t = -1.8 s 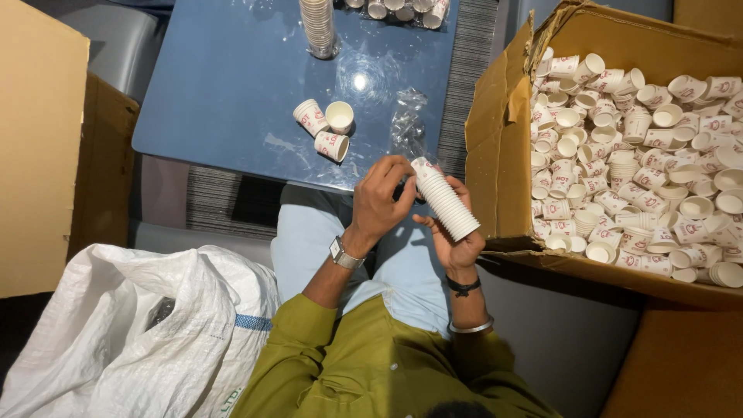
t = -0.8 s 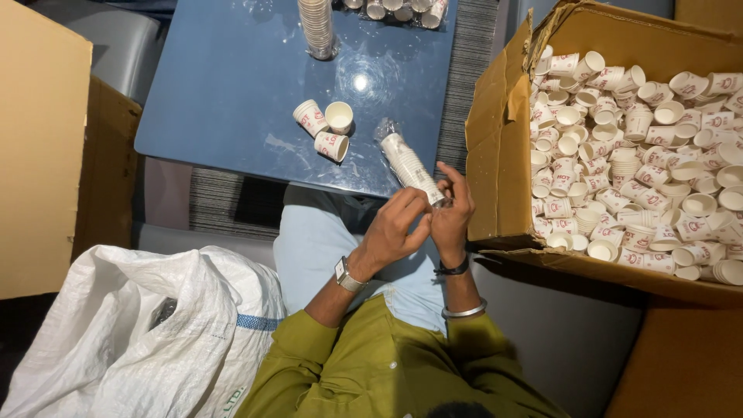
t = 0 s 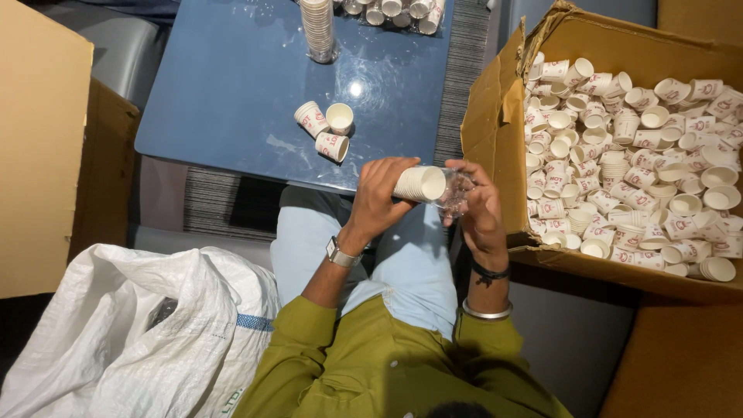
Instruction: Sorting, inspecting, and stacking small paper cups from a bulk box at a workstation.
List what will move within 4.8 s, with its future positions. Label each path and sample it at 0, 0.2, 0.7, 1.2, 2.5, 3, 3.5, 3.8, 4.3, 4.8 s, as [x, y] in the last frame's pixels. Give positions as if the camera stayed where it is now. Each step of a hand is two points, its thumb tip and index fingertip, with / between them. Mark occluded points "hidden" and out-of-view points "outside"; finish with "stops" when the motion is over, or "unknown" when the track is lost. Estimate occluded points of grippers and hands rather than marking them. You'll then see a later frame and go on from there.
tall stack of paper cups: [418, 183] [419, 179] [402, 159] [402, 158] hidden hidden hidden hidden hidden hidden
clear plastic sleeve: [439, 188] [438, 179] [405, 156] [403, 156] hidden hidden hidden hidden hidden hidden
white paper cup: [339, 118] [339, 118] [339, 118] [339, 118] [339, 118] [339, 118] [339, 118] [339, 118] [360, 128] [382, 121]
white paper cup: [332, 146] [332, 146] [332, 146] [332, 146] [332, 146] [332, 146] [332, 146] [332, 146] [349, 143] [367, 139]
short stack of paper cups: [311, 118] [311, 118] [311, 118] [311, 118] [311, 118] [311, 118] [311, 118] [311, 118] [337, 123] [348, 122]
left hand: [420, 199]/[415, 160] [427, 197]/[420, 163] [407, 179]/[399, 148] [405, 174]/[401, 145] unknown
right hand: [475, 193]/[450, 164] [431, 191]/[433, 169] [401, 152]/[417, 135] [388, 171]/[402, 156] [405, 131]/[414, 119] [405, 124]/[411, 118] [406, 130]/[413, 125] [405, 140]/[408, 134] [369, 141]/[365, 131] [399, 127]/[395, 120]

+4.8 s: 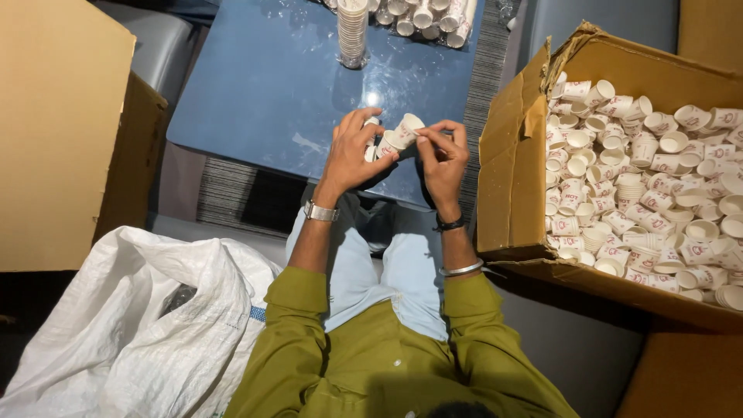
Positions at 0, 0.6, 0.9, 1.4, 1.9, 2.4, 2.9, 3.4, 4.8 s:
white paper cup: [387, 147] [392, 144] [419, 123] [421, 138] hidden hidden hidden hidden hidden
short stack of paper cups: [370, 130] [372, 136] [376, 140] [393, 136] [379, 138] [375, 143] [378, 147] [376, 150] [356, 143]
white paper cup: hidden hidden hidden hidden hidden [413, 115] [410, 144] hidden hidden
left hand: [395, 158]/[384, 134] [395, 162]/[385, 134] [387, 158]/[380, 119] [399, 156]/[389, 118] [384, 150]/[378, 123] [390, 150]/[380, 119] [389, 157]/[380, 125] [390, 162]/[384, 127] [365, 131]/[364, 120]
right hand: [421, 137]/[418, 130] [403, 158]/[399, 141] [430, 141]/[421, 128] [429, 154]/[419, 142] [402, 135]/[404, 130] [423, 126]/[425, 121] [412, 154]/[410, 144] [425, 139]/[427, 133] [422, 162]/[409, 145]

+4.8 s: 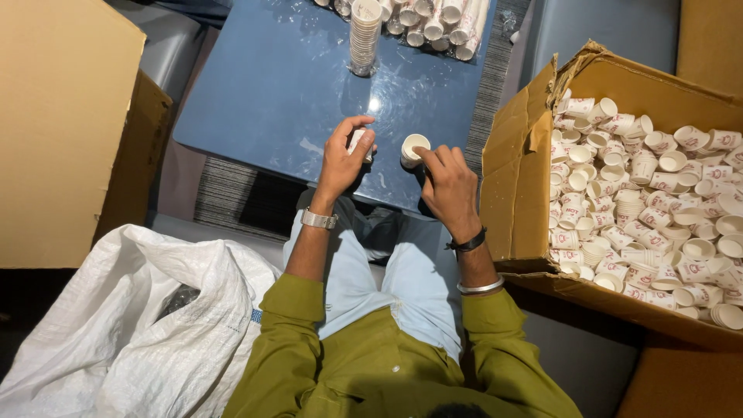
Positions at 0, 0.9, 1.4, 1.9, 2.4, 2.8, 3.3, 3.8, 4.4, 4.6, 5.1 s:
short stack of paper cups: [361, 144] [380, 169] [386, 157] [390, 146] [429, 129] hidden hidden hidden hidden hidden hidden
handful of paper cups: hidden hidden hidden hidden hidden hidden hidden hidden [594, 231] [608, 213] [502, 139]
left hand: [374, 133]/[373, 122] [391, 178]/[380, 161] [403, 170]/[389, 147] [392, 157]/[384, 125] [397, 157]/[393, 125] [399, 158]/[395, 121] [412, 155]/[412, 129] [412, 149]/[411, 127] [408, 149]/[409, 129] [408, 149]/[409, 129] [416, 166]/[409, 111]
right hand: [429, 167]/[417, 149] [392, 168]/[392, 164] [438, 153]/[442, 154] [423, 157]/[419, 147] [441, 146]/[434, 136] [436, 155]/[442, 136] [606, 185]/[616, 174] [570, 234]/[570, 208] [574, 232]/[577, 204] [603, 224]/[605, 198] [494, 168]/[516, 105]

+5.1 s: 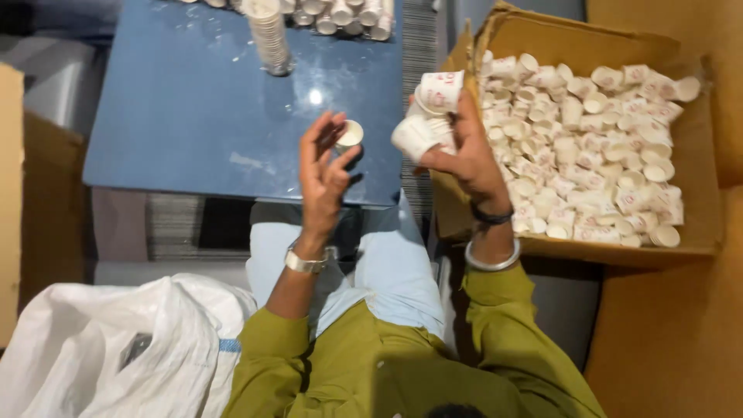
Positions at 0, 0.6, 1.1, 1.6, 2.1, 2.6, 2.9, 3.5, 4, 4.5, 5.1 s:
handful of paper cups: [425, 125] [286, 125] [298, 139] [301, 144] [309, 155] [316, 169] [332, 183] [312, 165] [324, 166] [319, 152] [314, 152]
white paper cup: [440, 92] [297, 118] [373, 115] [353, 139] hidden hidden hidden hidden hidden hidden hidden
white paper cup: hidden hidden hidden hidden [328, 125] [351, 134] hidden hidden hidden hidden hidden
white paper cup: hidden hidden [274, 123] [278, 127] [286, 129] [297, 131] [320, 146] [355, 134] hidden hidden hidden
left hand: [341, 172]/[327, 114] [275, 118]/[291, 102] [258, 126]/[290, 116] [273, 129]/[293, 121] [284, 127]/[296, 121] [275, 131]/[302, 101] [297, 143]/[337, 110] [272, 131]/[302, 118] [297, 132]/[320, 130] [323, 144]/[321, 121] [285, 131]/[311, 137]
right hand: [422, 157]/[433, 89] [300, 132]/[293, 125] [382, 129]/[379, 123] [370, 157]/[359, 145] [344, 147]/[336, 138] [364, 142]/[360, 136] [335, 146]/[336, 138] [377, 145]/[364, 137] [334, 176]/[327, 169] [359, 142]/[358, 135] [347, 154]/[346, 141]

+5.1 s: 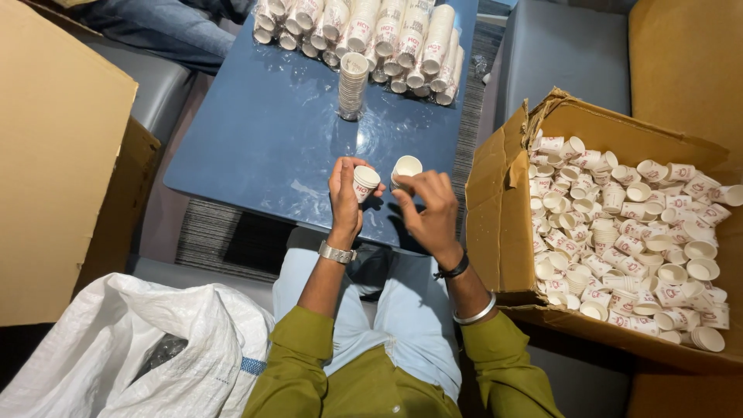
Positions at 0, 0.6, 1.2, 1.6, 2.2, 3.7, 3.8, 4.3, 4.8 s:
white paper cup: hidden [417, 155] [402, 167] hidden hidden hidden hidden hidden hidden
left hand: [344, 160]/[364, 168] [353, 159]/[368, 168] [352, 162]/[366, 168] [351, 161]/[367, 167] [351, 162]/[367, 168] [368, 155]/[388, 150] [370, 150]/[390, 146] [371, 147]/[390, 146] [368, 149]/[386, 151]
right hand: [400, 187]/[400, 176] [427, 166]/[428, 162] [373, 201]/[374, 188] [418, 165]/[419, 160] [398, 183]/[400, 173] [570, 203]/[578, 192] [570, 228]/[578, 211] [562, 255]/[560, 242] [579, 258]/[592, 232]

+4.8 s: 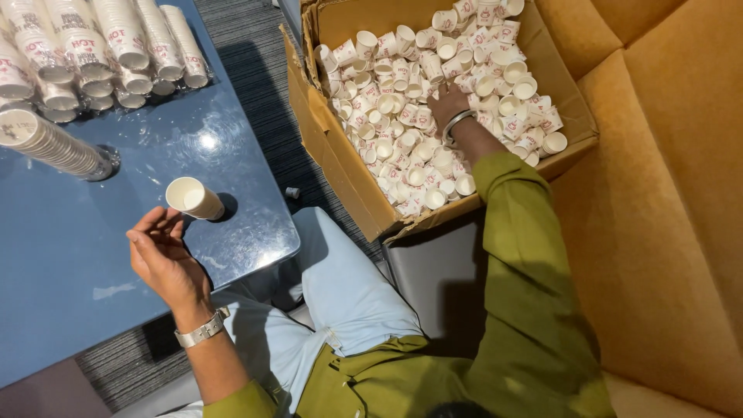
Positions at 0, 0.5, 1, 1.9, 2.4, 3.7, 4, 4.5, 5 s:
short stack of paper cups: hidden [434, 98] [197, 273] [167, 268] [150, 268] [154, 270] [160, 271] [156, 273] [153, 268]
white paper cup: hidden hidden hidden [171, 238] [146, 232] hidden hidden hidden hidden
white paper cup: hidden hidden hidden hidden hidden hidden hidden [133, 275] [154, 230]
left hand: [127, 234]/[158, 212] [132, 240]/[159, 218] [145, 280]/[174, 239] [157, 270]/[161, 241] [126, 276]/[135, 241] [133, 278]/[141, 240] [135, 279]/[142, 240] [140, 274]/[144, 243] [134, 277]/[141, 245]
right hand: [440, 130]/[434, 100] [422, 118]/[424, 90] [212, 288]/[197, 248] [198, 248]/[186, 241] [178, 237]/[156, 236] [155, 274]/[140, 265] [158, 286]/[149, 281] [154, 278]/[144, 272] [183, 226]/[161, 229]

